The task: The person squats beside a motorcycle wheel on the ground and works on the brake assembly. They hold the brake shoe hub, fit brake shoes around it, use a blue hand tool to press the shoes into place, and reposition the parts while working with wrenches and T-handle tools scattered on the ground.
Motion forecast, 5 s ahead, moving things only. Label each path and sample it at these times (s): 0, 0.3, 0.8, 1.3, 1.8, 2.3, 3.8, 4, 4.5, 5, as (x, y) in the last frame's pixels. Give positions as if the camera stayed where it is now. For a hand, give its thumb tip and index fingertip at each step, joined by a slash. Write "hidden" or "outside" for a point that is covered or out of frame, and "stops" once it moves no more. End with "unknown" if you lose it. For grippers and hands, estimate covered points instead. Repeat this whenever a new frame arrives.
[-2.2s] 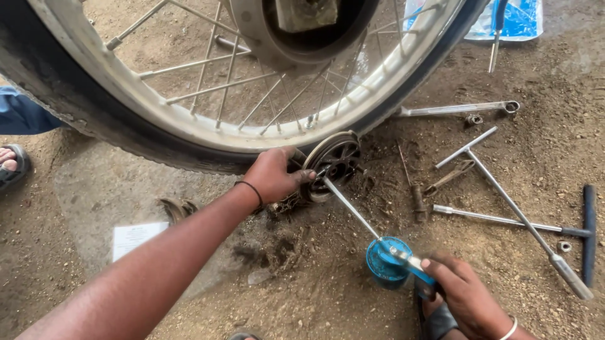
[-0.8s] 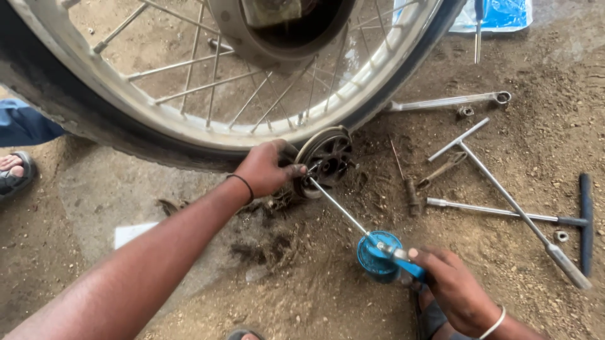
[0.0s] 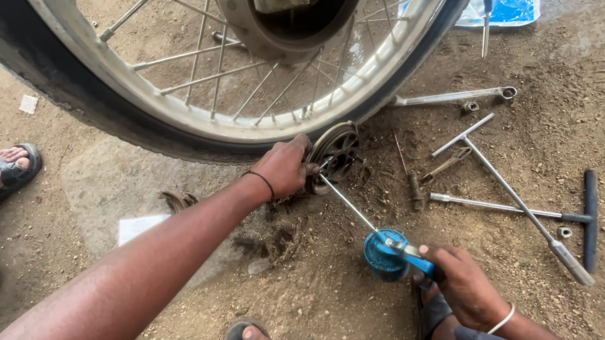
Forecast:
blue oil can with long spout: (388, 254) (388, 255) (386, 256) (450, 226) (506, 248) stops
round metal brake backing plate: (333, 156) (332, 156) (329, 156) (328, 158) (332, 163) (328, 163) (322, 160) (321, 160) (319, 160) (319, 167)
short rusty brake cam shaft: (415, 190) (415, 190) (415, 190) (415, 190) (415, 190) (415, 190) (368, 94) (363, 99) (368, 103) (358, 186)
left hand: (316, 169)/(307, 154) (309, 169)/(307, 153) (311, 168)/(307, 153) (316, 171)/(301, 155) (323, 181)/(300, 172) (312, 182)/(299, 176) (314, 184)/(294, 172) (312, 187)/(295, 177) (311, 189)/(295, 175) (310, 188)/(299, 172)
right hand: (425, 250)/(415, 259) (427, 250)/(417, 259) (428, 245)/(426, 262) (528, 228)/(497, 233) (565, 279)/(538, 272) (556, 289)/(576, 285) (374, 112)/(375, 102) (374, 114)/(375, 109) (365, 107)/(364, 80) (362, 200)/(363, 181)

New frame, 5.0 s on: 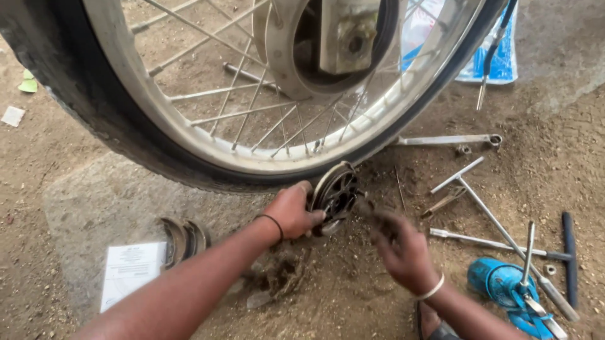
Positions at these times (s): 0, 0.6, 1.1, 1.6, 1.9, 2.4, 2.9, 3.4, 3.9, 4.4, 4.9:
round metal brake backing plate: (334, 195) (334, 193) (348, 189) (348, 190) (343, 189) (344, 192) (345, 192) (344, 195) (337, 199) (333, 200) (339, 204)
short rusty brake cam shaft: (374, 217) (340, 229) (363, 228) (363, 227) (357, 223) (356, 227) (355, 227) (358, 233) (350, 235) (341, 233) (338, 239)
left hand: (325, 216)/(313, 199) (324, 216)/(308, 207) (346, 214)/(326, 201) (349, 217)/(328, 209) (342, 216)/(322, 209) (340, 219)/(321, 213) (344, 221)/(323, 213) (341, 227)/(326, 218) (333, 229)/(317, 219) (320, 231)/(308, 228) (323, 238)/(308, 232)
right hand: (374, 229)/(375, 211) (345, 245)/(344, 226) (371, 242)/(375, 229) (364, 235)/(366, 222) (357, 233)/(361, 223) (355, 238)/(357, 225) (361, 239)/(365, 229) (357, 241)/(358, 232) (349, 245)/(351, 233) (342, 244)/(347, 234) (337, 247)/(345, 243)

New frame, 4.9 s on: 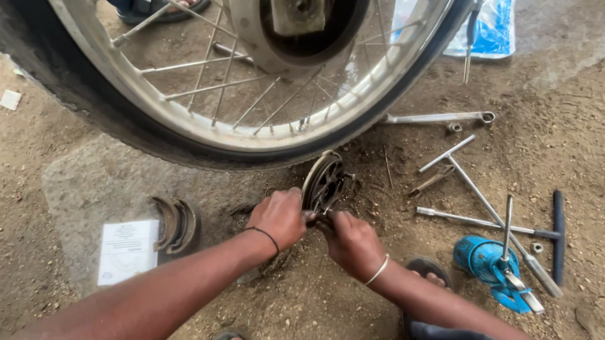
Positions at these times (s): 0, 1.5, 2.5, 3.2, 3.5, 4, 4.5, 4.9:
round metal brake backing plate: (323, 184) (332, 184) (325, 187) (329, 189) (330, 188) (334, 178) (346, 187) (350, 188)
short rusty brake cam shaft: (324, 220) hidden hidden (334, 228) (335, 223) (335, 215) (352, 216) (358, 219)
left hand: (308, 219)/(293, 214) (328, 221)/(314, 215) (328, 224)/(310, 215) (319, 220)/(306, 219) (319, 220)/(307, 215) (319, 203)/(303, 201) (295, 196)/(294, 184) (252, 205)/(276, 186)
right hand: (323, 228)/(331, 224) (340, 231)/(345, 230) (342, 231)/(349, 230) (338, 227)/(339, 241) (329, 232)/(336, 234) (341, 220)/(338, 234) (359, 217)/(358, 233) (365, 219)/(362, 235)

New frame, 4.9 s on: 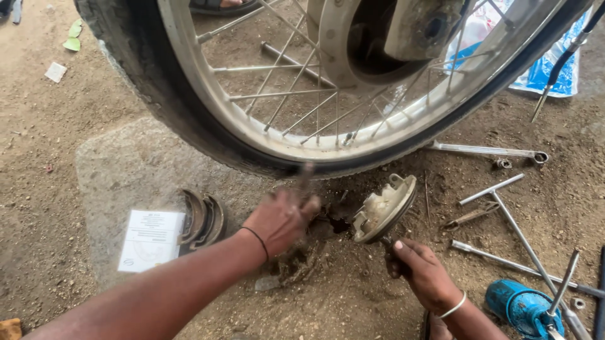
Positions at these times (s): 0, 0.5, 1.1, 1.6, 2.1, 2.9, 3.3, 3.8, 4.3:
round metal brake backing plate: (385, 209) (387, 209) (396, 207) (396, 205) (402, 205) (406, 209) (406, 208) (401, 205) (399, 207)
short rusty brake cam shaft: (389, 243) (396, 244) (406, 239) (406, 235) (411, 234) (415, 240) (416, 239) (411, 236) (409, 238)
left hand: (288, 211)/(314, 196) (283, 211)/(299, 200) (264, 202)/(261, 196) (274, 212)/(259, 207) (300, 216)/(272, 187) (280, 213)/(273, 195) (228, 189)/(212, 174) (280, 211)/(264, 212) (366, 248)/(365, 212)
right hand: (397, 244)/(391, 260) (404, 243)/(399, 259) (416, 235)/(410, 249) (416, 233)/(413, 248) (421, 232)/(416, 247) (426, 237)/(423, 253) (427, 238)/(420, 251) (420, 235)/(417, 248) (421, 234)/(415, 249)

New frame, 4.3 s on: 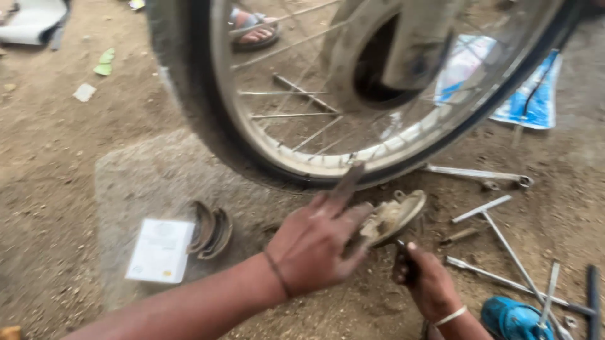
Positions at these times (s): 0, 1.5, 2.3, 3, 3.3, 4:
blue oil can with long spout: (516, 320) (516, 320) (516, 320) (516, 320) (520, 333) (508, 286)
round metal brake backing plate: (392, 218) (376, 197) (381, 198) stops
short rusty brake cam shaft: (402, 247) (379, 230) (383, 235) stops
left hand: (362, 241)/(362, 211) (344, 218)/(340, 224) (344, 219)/(341, 225) (357, 226)/(349, 227) (351, 223)/(346, 226) (355, 225)/(354, 217)
right hand: (413, 244)/(407, 258) (391, 233)/(385, 250) (383, 252)/(395, 237) outside outside/(556, 331) (534, 274)/(534, 268)

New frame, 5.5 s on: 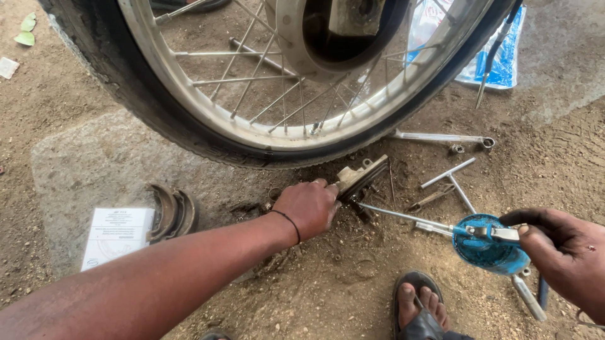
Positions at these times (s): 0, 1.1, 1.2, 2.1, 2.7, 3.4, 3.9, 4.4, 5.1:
blue oil can with long spout: (488, 244) (483, 244) (481, 243) (472, 266) (468, 283) (475, 280) stops
round metal brake backing plate: (362, 178) (361, 179) (360, 179) (355, 175) (344, 174) (350, 175) (356, 175) (358, 175) (362, 179)
short rusty brake cam shaft: (363, 213) (364, 214) (364, 214) (352, 204) (341, 201) (352, 211) (352, 201) (353, 200) (357, 203)
left hand: (336, 205)/(327, 199) (335, 207)/(329, 197) (334, 207)/(329, 197) (331, 202)/(319, 200) (357, 215)/(309, 192) (350, 221)/(314, 193) (336, 200)/(323, 199) (327, 201)/(326, 197) (326, 197)/(327, 191)
right hand: (525, 229)/(511, 225) (510, 222)/(505, 216) (508, 225)/(501, 218) (527, 261)/(512, 257) (508, 314)/(511, 306) (347, 223)/(348, 222) (356, 212)/(361, 202) (349, 206)/(359, 203) (349, 214)/(357, 212)

